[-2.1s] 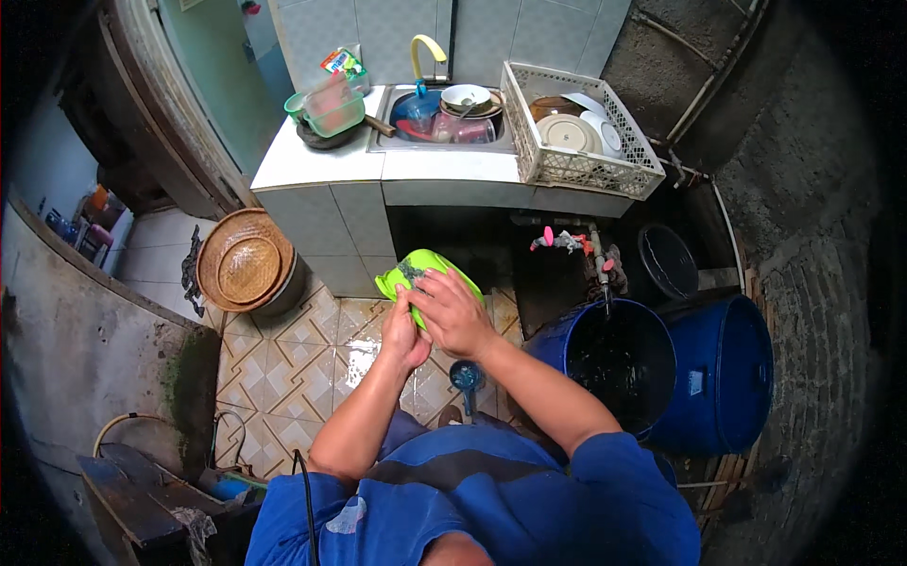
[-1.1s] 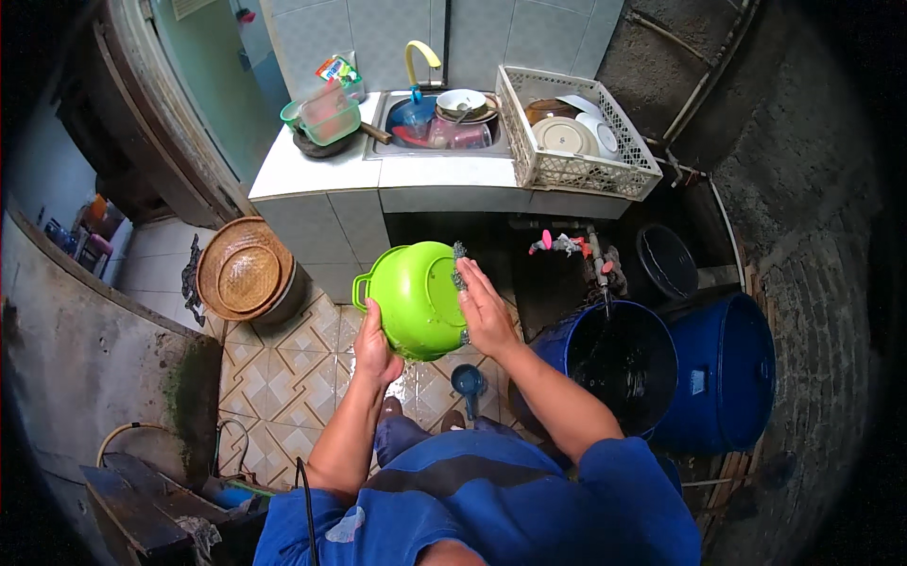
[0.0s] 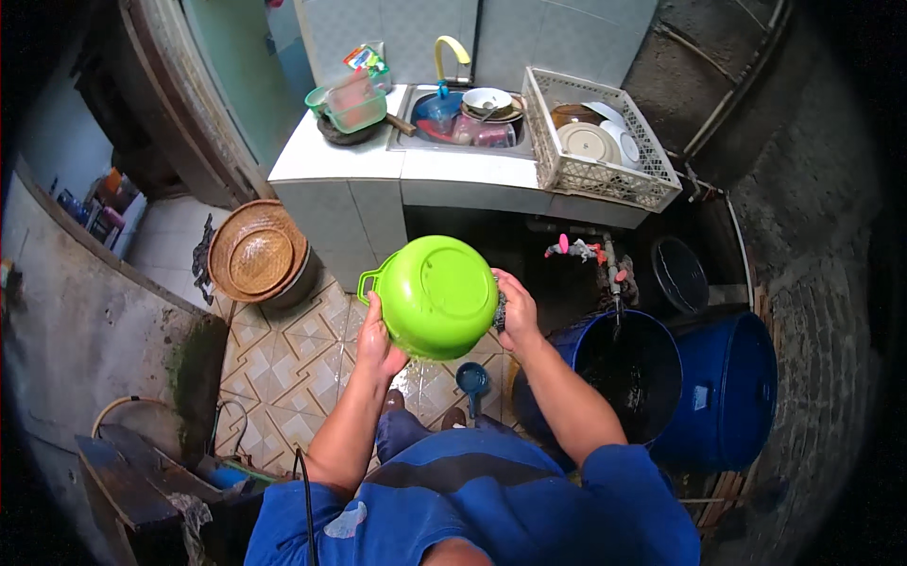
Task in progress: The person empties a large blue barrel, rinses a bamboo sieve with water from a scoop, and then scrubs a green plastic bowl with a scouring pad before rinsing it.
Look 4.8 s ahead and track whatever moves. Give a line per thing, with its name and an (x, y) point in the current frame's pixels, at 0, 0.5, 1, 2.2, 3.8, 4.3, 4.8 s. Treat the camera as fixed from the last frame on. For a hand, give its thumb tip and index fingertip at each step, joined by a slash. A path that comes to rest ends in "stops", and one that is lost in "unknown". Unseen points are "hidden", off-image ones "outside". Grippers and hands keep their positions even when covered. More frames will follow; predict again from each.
green plastic bowl: (437, 297) (439, 291) (430, 288) (458, 338) (471, 345) (470, 324) (446, 288)
steel wool scouring pad: (500, 311) (417, 292) (417, 305) (501, 286) (499, 313) (513, 289) (495, 294)
left hand: (371, 291)/(409, 282) (394, 284)/(440, 282) (380, 284)/(438, 281) (383, 323)/(412, 319) (403, 284)/(442, 312) (431, 310)/(442, 322) (395, 288)/(421, 290)
right hand: (498, 280)/(486, 272) (430, 337)/(419, 308) (434, 344)/(419, 321) (482, 279)/(482, 277) (487, 309)/(488, 303) (506, 278)/(507, 279) (500, 274)/(503, 267)

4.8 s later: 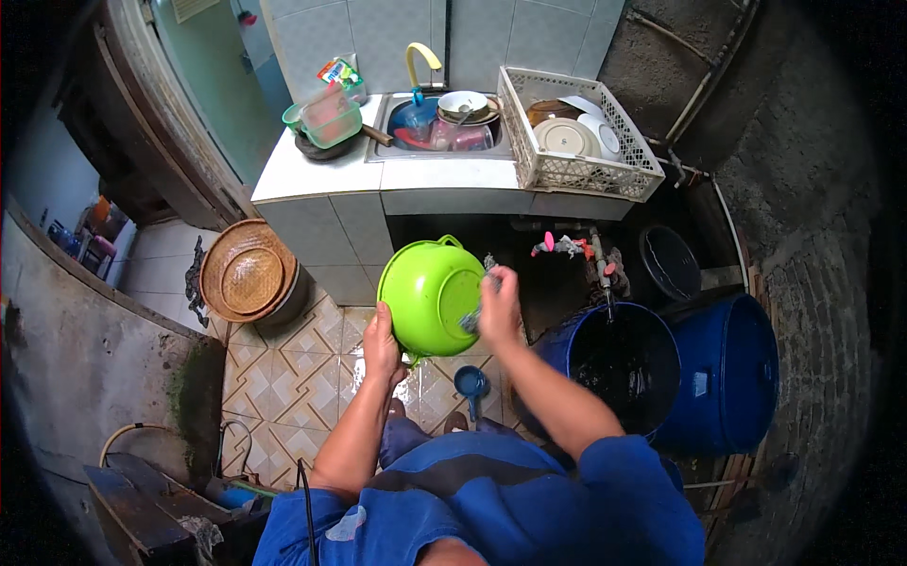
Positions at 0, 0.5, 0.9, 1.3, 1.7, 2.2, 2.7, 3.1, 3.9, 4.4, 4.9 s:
green plastic bowl: (431, 297) (423, 307) (407, 281) (383, 321) (370, 371) (356, 372) (372, 394) (380, 385) (441, 331) (450, 337) (473, 307)
steel wool scouring pad: (480, 300) (438, 310) (452, 331) (435, 277) (456, 165) (450, 173) stops
blue plastic water scoop: (471, 382) (471, 382) (471, 382) (471, 382) (471, 382) (471, 382) (463, 365) (458, 355) (467, 290) (467, 262) (630, 349)
left hand: (379, 301)/(406, 301) (386, 314)/(407, 319) (366, 303)/(387, 305) (364, 326)/(369, 338) (351, 373)/(359, 388) (339, 374)/(347, 382) (355, 393)/(361, 401) (367, 383)/(370, 390) (431, 329)/(437, 337) (440, 309)/(444, 323) (453, 298)/(456, 303)
right hand: (483, 280)/(487, 272) (444, 296)/(440, 277) (455, 301)/(442, 303) (445, 255)/(440, 256) (446, 163)/(462, 155) (471, 350)/(479, 350) (469, 411)/(477, 417) (461, 402)/(459, 406) (485, 351)/(491, 345) (485, 332)/(489, 327) (606, 405)/(610, 405)

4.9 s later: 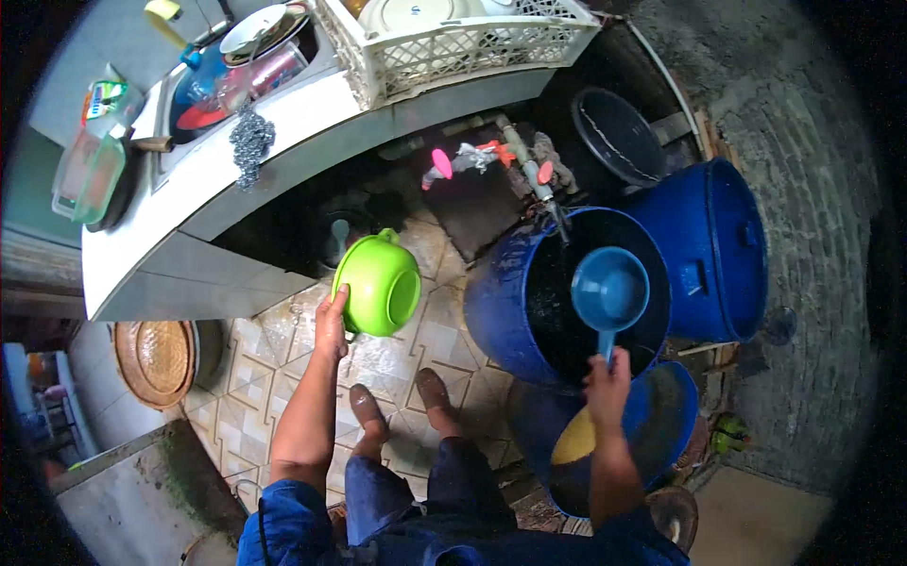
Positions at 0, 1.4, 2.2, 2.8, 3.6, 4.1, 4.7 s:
green plastic bowl: (377, 284) (405, 270) (348, 304) (337, 295) (318, 291) (292, 333) (284, 367)
blue plastic water scoop: (609, 289) (518, 317) (392, 281) (378, 275) (339, 159) (304, 73) (298, 67)
left hand: (345, 288)/(355, 287) (398, 325)/(406, 319) (319, 303)/(334, 305) (352, 309)/(346, 302) (281, 308)/(300, 301) (251, 363)/(274, 345) (242, 394)/(264, 378)
right hand: (592, 356)/(596, 352) (572, 388)/(570, 372) (434, 344)/(435, 323) (422, 344)/(424, 322) (394, 261)/(392, 239) (354, 98)/(343, 114) (549, 274)/(545, 273)

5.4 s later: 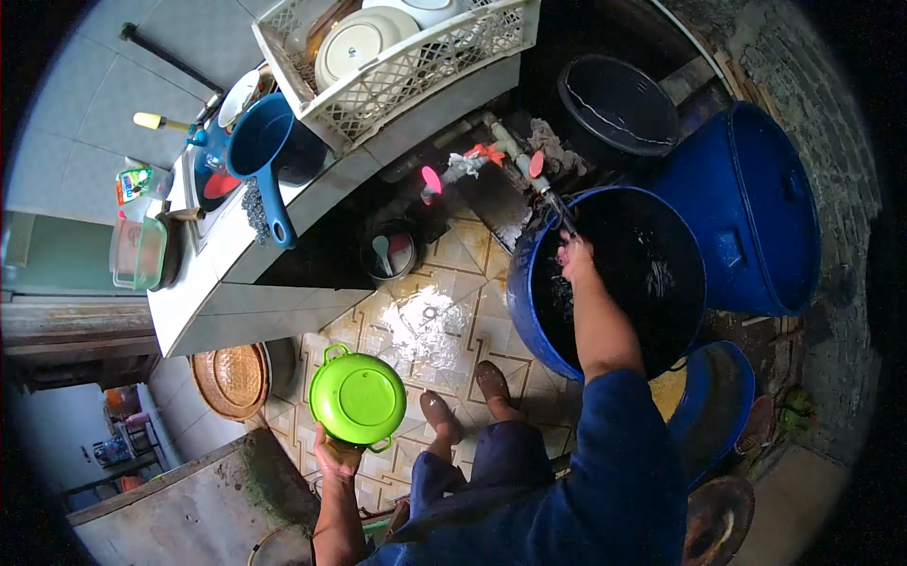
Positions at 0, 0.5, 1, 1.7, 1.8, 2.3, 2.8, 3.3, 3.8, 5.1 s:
green plastic bowl: (357, 398) (376, 389) (373, 399) (367, 405) (370, 404) (372, 403) (379, 404) (383, 377) (384, 352) (397, 333)
left hand: (317, 421)/(337, 407) (333, 414)/(354, 401) (332, 426)/(353, 413) (330, 432)/(349, 416) (331, 431)/(350, 415) (335, 431)/(352, 415) (338, 428)/(358, 414) (339, 410)/(358, 391) (335, 386)/(361, 365) (296, 410)/(324, 374)
right hand: (571, 232)/(567, 232) (576, 207)/(582, 191) (538, 177)/(535, 157) (532, 171)/(533, 150) (534, 170)/(528, 145) (592, 211)/(598, 198) (568, 243)/(570, 248) (577, 267)/(584, 259) (437, 320)/(421, 318) (483, 326)/(453, 313)

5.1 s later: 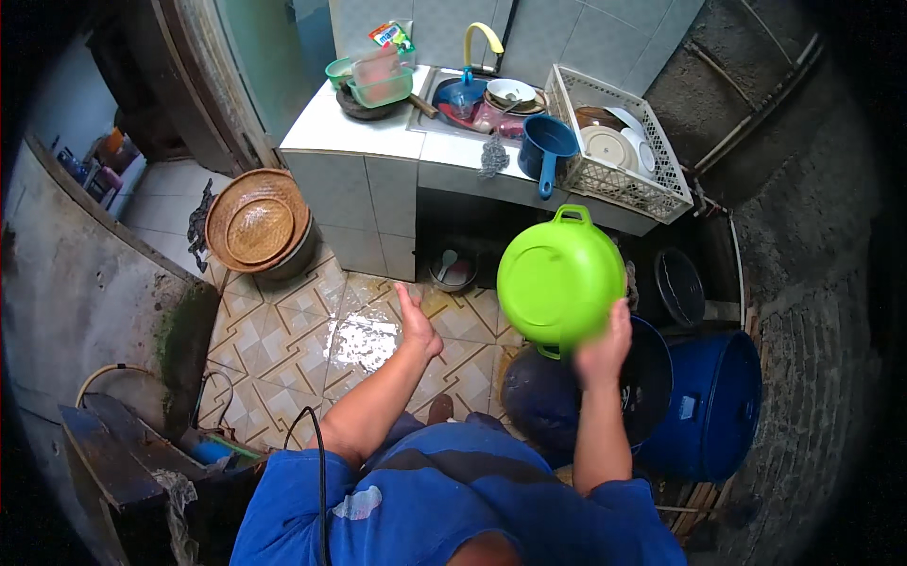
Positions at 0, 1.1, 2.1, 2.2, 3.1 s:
green plastic bowl: (561, 282) (606, 292) (491, 304) (522, 301) (506, 314)
left hand: (401, 280)/(413, 284) (379, 287)/(390, 293) (381, 293)/(398, 288) (378, 295)/(394, 291) (439, 326)/(448, 304)
right hand: (617, 303)/(602, 291) (627, 306)/(621, 304) (486, 364)/(494, 358) (550, 332)/(547, 325) (499, 392)/(513, 375)

